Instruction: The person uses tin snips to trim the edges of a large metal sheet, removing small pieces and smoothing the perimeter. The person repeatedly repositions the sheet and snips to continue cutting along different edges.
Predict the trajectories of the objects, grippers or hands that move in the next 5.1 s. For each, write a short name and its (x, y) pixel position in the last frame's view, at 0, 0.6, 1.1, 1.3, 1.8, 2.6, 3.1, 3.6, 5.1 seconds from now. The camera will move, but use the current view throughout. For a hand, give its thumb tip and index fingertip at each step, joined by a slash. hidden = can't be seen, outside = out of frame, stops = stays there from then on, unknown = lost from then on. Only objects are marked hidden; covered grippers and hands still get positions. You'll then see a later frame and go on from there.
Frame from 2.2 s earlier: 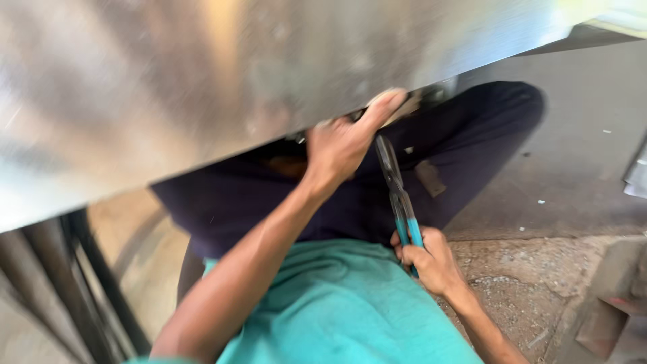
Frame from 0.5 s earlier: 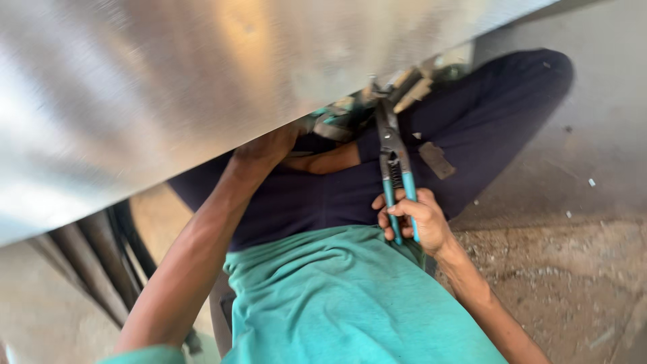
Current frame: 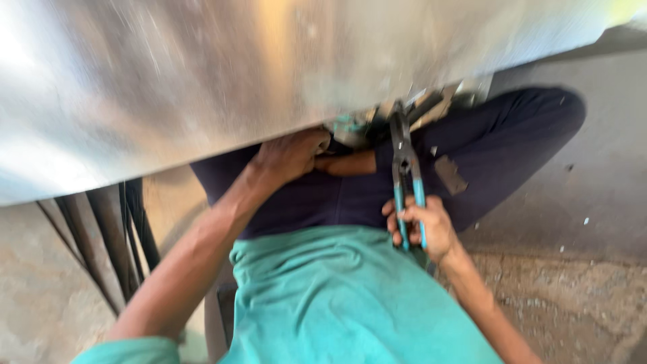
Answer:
large shiny metal sheet: (243, 71) (241, 63) (155, 133) (175, 127) (185, 134) (186, 123) (170, 89) (161, 94) (280, 52)
tin snips with teal handles: (406, 172) (389, 187) (301, 208) (275, 206) (293, 189) (334, 159) (401, 201) (410, 245) (410, 245)
small brown notched metal template: (450, 175) (450, 175) (450, 175) (450, 175) (450, 175) (450, 175) (450, 175) (431, 155) hidden
left hand: (321, 147)/(321, 136) outside (205, 166)/(213, 152) (197, 183)/(218, 174) (212, 181)/(231, 168) (322, 146)/(327, 126) (324, 90)/(329, 82) (93, 227)/(56, 209) (362, 114)/(364, 108)
right hand: (404, 209)/(387, 210) (393, 230)/(383, 223) (380, 236)/(355, 209) (376, 238)/(346, 208) (387, 209)/(377, 199) (335, 237)/(333, 230) (436, 241)/(443, 233) (426, 178)/(449, 160) (431, 139)/(422, 131)

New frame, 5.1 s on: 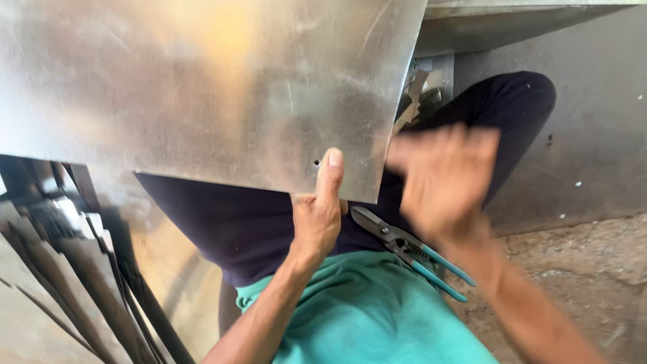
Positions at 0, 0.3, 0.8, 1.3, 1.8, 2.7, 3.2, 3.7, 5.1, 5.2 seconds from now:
large shiny metal sheet: (217, 89) (204, 79) (211, 93) (205, 84) (289, 65) (331, 65) (245, 124) (191, 132) (164, 136) (158, 118)
tin snips with teal handles: (404, 248) (404, 248) (404, 248) (404, 248) (391, 232) (425, 184) (400, 234) (332, 222) (289, 202) (293, 195)
small brown notched metal template: hidden hidden (384, 71) (424, 148) (452, 200) stops
narrow metal offcut strip: hidden hidden hidden hidden hidden hidden hidden hidden (198, 253) (167, 247)
left hand: (315, 129)/(318, 120) (320, 128)/(317, 131) (320, 137)/(329, 146) (330, 143)/(338, 144) (323, 146)/(320, 138) (416, 127)/(418, 124) (265, 216)/(253, 190) (219, 243)/(226, 234) (215, 257)/(212, 256) (189, 253)/(173, 247)
right hand: (382, 141)/(370, 136) (398, 146)/(384, 130) (397, 84)/(390, 87) (399, 206)/(386, 200) (438, 267)/(441, 251) (424, 236)/(410, 223) (408, 263)/(396, 258) (373, 274)/(336, 240) (329, 233)/(329, 229) (339, 228)/(333, 224)

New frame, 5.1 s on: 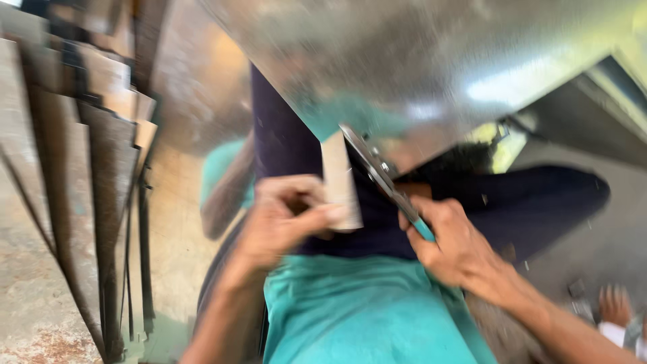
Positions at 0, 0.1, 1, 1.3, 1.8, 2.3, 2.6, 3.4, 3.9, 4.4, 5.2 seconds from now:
large shiny metal sheet: (414, 66) (413, 47) (384, 56) (365, 71) (367, 43) (451, 71) (443, 71) (379, 53) (383, 59) outside outside
tin snips with teal handles: (386, 184) (390, 180) (449, 169) (436, 171) (436, 192) (448, 209) (437, 209) (428, 185) (414, 174) (386, 264) (374, 240)
narrow metal offcut strip: (341, 182) (300, 158) hidden hidden hidden hidden hidden hidden hidden hidden hidden
left hand: (360, 194)/(350, 192) (318, 177)/(307, 162) (338, 170)/(342, 151) (322, 176)/(329, 158) (360, 117)/(345, 128) (492, 156)/(485, 155) (479, 155)/(472, 153) (395, 137)/(390, 138) (381, 134)/(374, 137) (239, 44)/(252, 58) outside
right hand: (415, 230)/(411, 227) (420, 231)/(413, 224) (484, 222)/(455, 195) (481, 204)/(454, 179) (455, 244)/(423, 223) (427, 247)/(420, 211) (418, 238)/(411, 222) (442, 230)/(434, 225) (435, 214)/(430, 211) (404, 264)/(408, 249) (394, 239)/(392, 229)

